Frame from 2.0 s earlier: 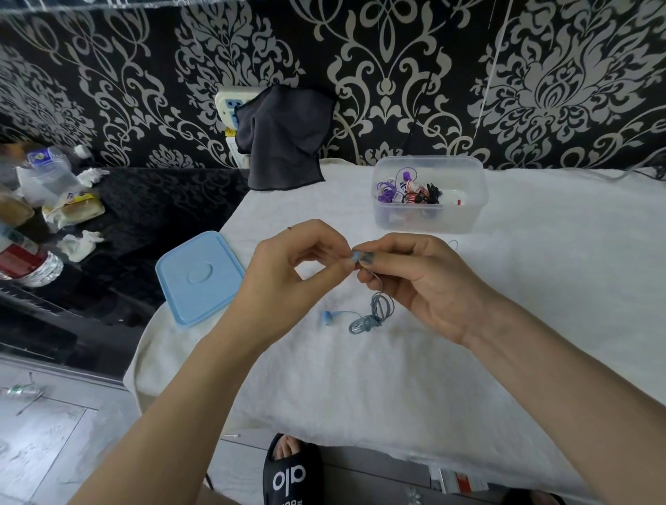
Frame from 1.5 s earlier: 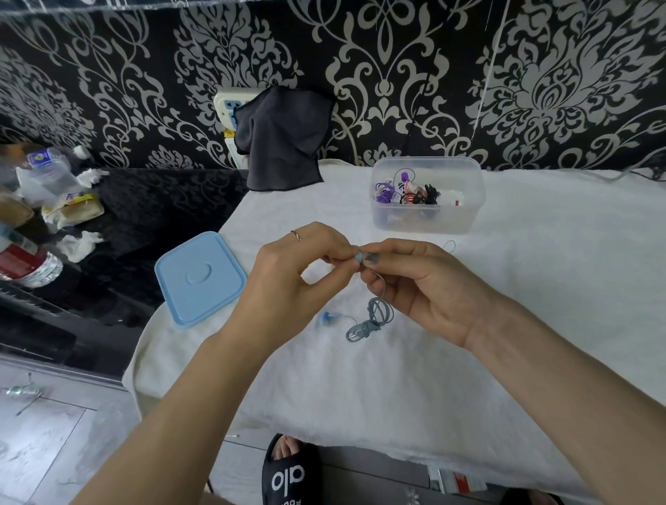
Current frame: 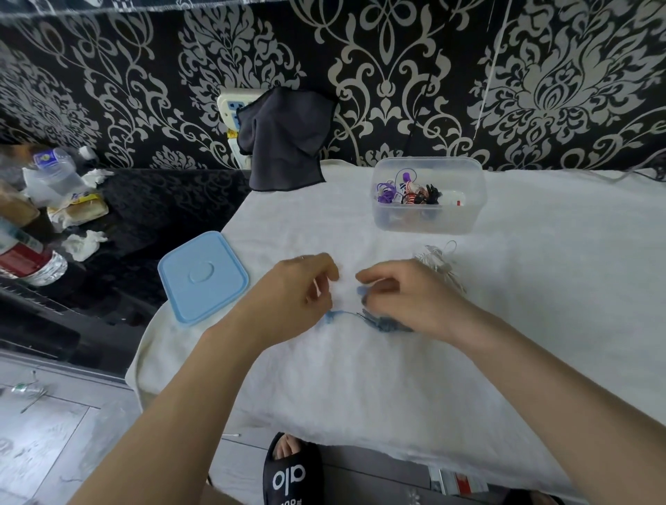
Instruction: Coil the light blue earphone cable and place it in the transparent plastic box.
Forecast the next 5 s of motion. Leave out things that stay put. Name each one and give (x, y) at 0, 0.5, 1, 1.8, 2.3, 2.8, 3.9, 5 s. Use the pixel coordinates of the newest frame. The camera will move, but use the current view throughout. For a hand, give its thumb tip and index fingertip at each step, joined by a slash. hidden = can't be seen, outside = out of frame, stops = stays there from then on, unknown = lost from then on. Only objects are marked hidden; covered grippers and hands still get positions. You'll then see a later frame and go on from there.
light blue earphones: (381, 322) (378, 324) (375, 314) (392, 322) (380, 318) (381, 316) (380, 315) (368, 311)
left hand: (326, 292)/(337, 279) (345, 294)/(353, 278) (358, 299)/(357, 288) (362, 287)/(358, 273) (362, 281)/(359, 268) (367, 275)/(357, 272) (363, 257)/(350, 264) (351, 294)/(345, 285)
right hand: (366, 299)/(356, 280) (363, 311)/(373, 284) (379, 326)/(381, 303) (357, 282)/(355, 279) (363, 279)/(359, 269) (365, 276)/(365, 262) (370, 261)/(370, 268) (370, 310)/(352, 282)

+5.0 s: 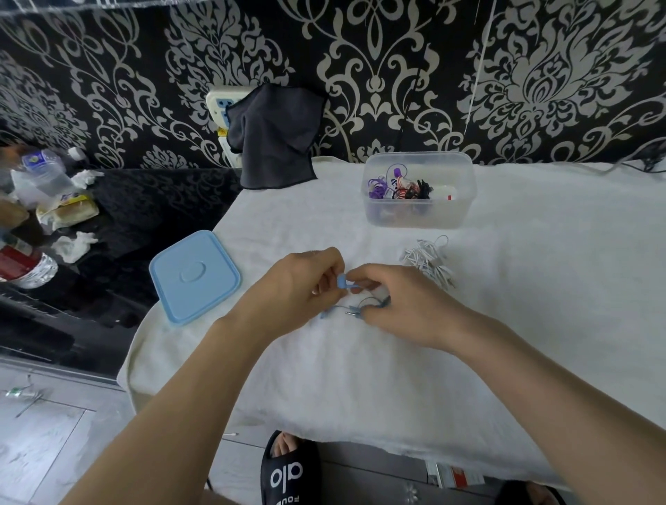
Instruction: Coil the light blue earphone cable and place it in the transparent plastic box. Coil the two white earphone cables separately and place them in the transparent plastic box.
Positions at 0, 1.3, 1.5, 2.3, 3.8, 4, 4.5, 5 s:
light blue earphones: (359, 306) (365, 303) (361, 297) (430, 189) (415, 187) stops
white earphones: (433, 262) (433, 262) (433, 262) (433, 262) (394, 272) (394, 283) (361, 280) (367, 283)
left hand: (343, 290)/(336, 281) (326, 315)/(333, 294) (329, 311)/(335, 304) (406, 177)/(408, 171) (347, 271)/(358, 264) (345, 267)/(356, 255) (364, 304)/(356, 297) (355, 300)/(360, 296)
right hand: (361, 305)/(343, 278) (370, 311)/(369, 308) (366, 307)/(379, 308) (436, 175)/(441, 176) (381, 268)/(365, 266) (364, 283)/(361, 277) (354, 266)/(370, 295) (360, 266)/(381, 297)

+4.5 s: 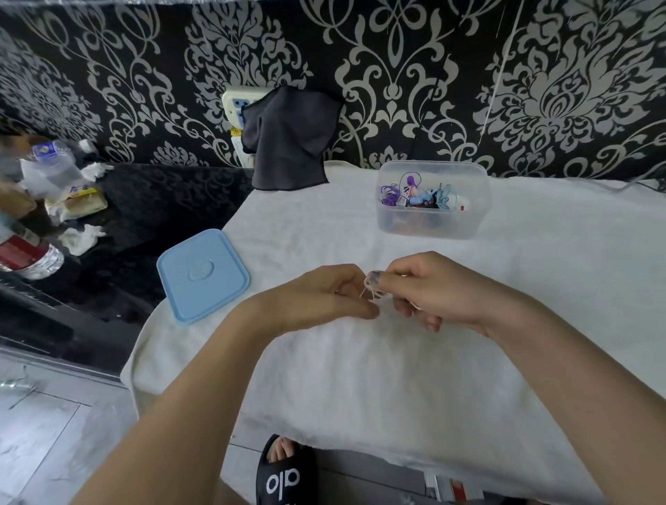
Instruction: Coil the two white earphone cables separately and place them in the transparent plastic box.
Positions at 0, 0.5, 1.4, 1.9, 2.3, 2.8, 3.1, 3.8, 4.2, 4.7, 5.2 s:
white earphones: (377, 287) (382, 291) (380, 314) (387, 324) (390, 316) (388, 312) (388, 312) (400, 313) (397, 314) (389, 309) (381, 300)
thin white cotton swab: hidden hidden hidden hidden (326, 271) (339, 273) (340, 272) hidden hidden hidden hidden
left hand: (377, 312)/(370, 305) (367, 307)/(372, 303) (338, 275)/(346, 285) (328, 281)/(331, 270) (339, 277)/(337, 272) (347, 280)/(348, 273) (348, 278)/(350, 269) (353, 271)/(356, 266) (349, 273)/(351, 266) (339, 258)/(355, 262) (357, 276)/(360, 275)
right hand: (368, 273)/(384, 303) (374, 273)/(394, 305) (361, 288)/(352, 281) (365, 287)/(348, 282) (372, 272)/(360, 271) (370, 266)/(363, 268) (368, 268)/(364, 271) (363, 268)/(363, 270) (363, 268)/(361, 271) (369, 254)/(367, 255) (375, 252)/(366, 239)

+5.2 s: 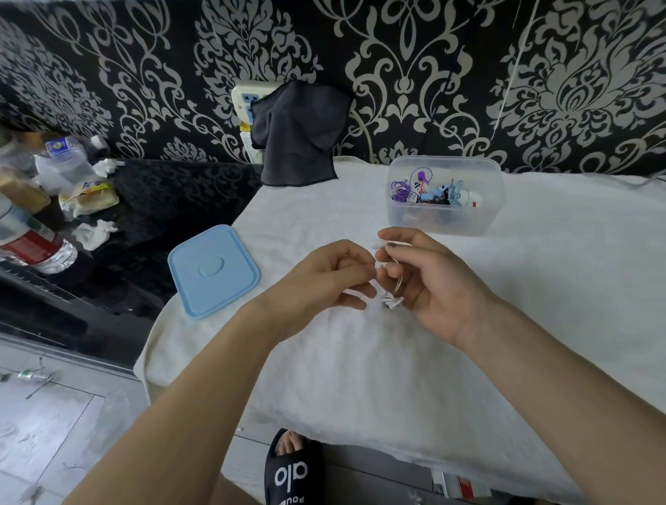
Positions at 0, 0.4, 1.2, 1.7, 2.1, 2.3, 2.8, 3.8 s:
white earphones: (392, 298) (400, 304) (409, 308) (413, 306) (409, 306) (409, 306) (412, 310) (416, 321)
thin white cotton swab: hidden (348, 281) hidden hidden (358, 258) (353, 259) hidden hidden
left hand: (367, 272)/(371, 272) (356, 260)/(358, 260) (333, 259)/(341, 250) (334, 265)/(341, 266) (351, 261)/(359, 257) (354, 264)/(365, 256) (356, 261)/(366, 253) (362, 289)/(357, 281)
right hand: (386, 249)/(377, 235) (382, 262)/(368, 260) (379, 255)/(375, 259) (380, 252)/(376, 256) (375, 250)/(370, 256) (377, 249)/(370, 255) (368, 255)/(372, 260) (370, 275)/(385, 287)

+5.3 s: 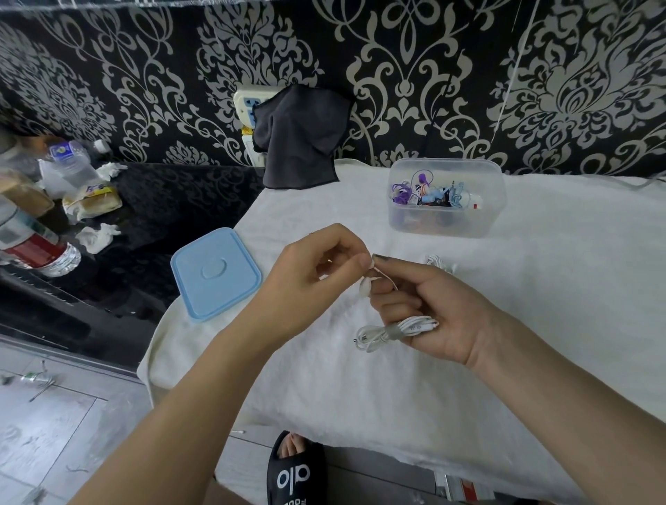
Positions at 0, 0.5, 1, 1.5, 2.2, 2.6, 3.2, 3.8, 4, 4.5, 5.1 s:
white earphones: (395, 330) (406, 318) (469, 155) (461, 195) stops
white earphones: (439, 264) (439, 264) (439, 264) (439, 264) (448, 285) (430, 297) (451, 312) (430, 288) (424, 291) (417, 295) (392, 303)
white earphones: hidden hidden (439, 287) (439, 287) (448, 308) (400, 282) (370, 290) (375, 313) (365, 303) stops
left hand: (362, 258)/(364, 263) (376, 247)/(377, 254) (428, 139)/(428, 131) (431, 186)/(438, 185) (399, 276)/(402, 254) (392, 252)/(397, 261) (350, 276)/(359, 273) (388, 281)/(385, 289) (382, 268)/(382, 281) (373, 265)/(373, 278) (315, 291)/(313, 284)
right hand: (368, 264)/(372, 276) (386, 250)/(387, 259) (459, 126)/(457, 129) (470, 175)/(455, 181) (433, 283)/(428, 259) (410, 298)/(395, 266) (412, 298)/(401, 275) (401, 263)/(390, 250) (391, 266)/(385, 253) (380, 265)/(372, 254) (366, 270)/(355, 264)

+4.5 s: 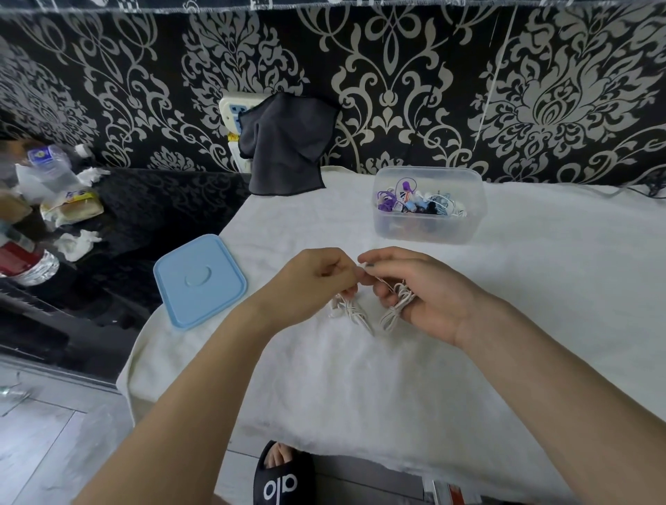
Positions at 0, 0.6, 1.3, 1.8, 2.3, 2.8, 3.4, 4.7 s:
white earphones: (398, 303) (380, 310) (376, 314) (378, 313) (378, 315) (377, 313) (388, 317) (383, 317)
thin white cotton swab: hidden hidden (294, 280) (307, 282) (311, 280) (328, 274) hidden hidden
left hand: (357, 272)/(357, 285) (300, 298)/(299, 292) (312, 286)/(313, 286) (327, 285)/(329, 278) (328, 283)/(329, 277) (326, 280)/(335, 271) (338, 282)/(336, 277) (330, 272)/(334, 274)
right hand: (364, 272)/(356, 262) (350, 277)/(339, 271) (346, 275)/(340, 271) (349, 272)/(345, 271) (348, 271)/(345, 271) (349, 270)/(345, 272) (349, 278)/(345, 276) (348, 272)/(342, 269)

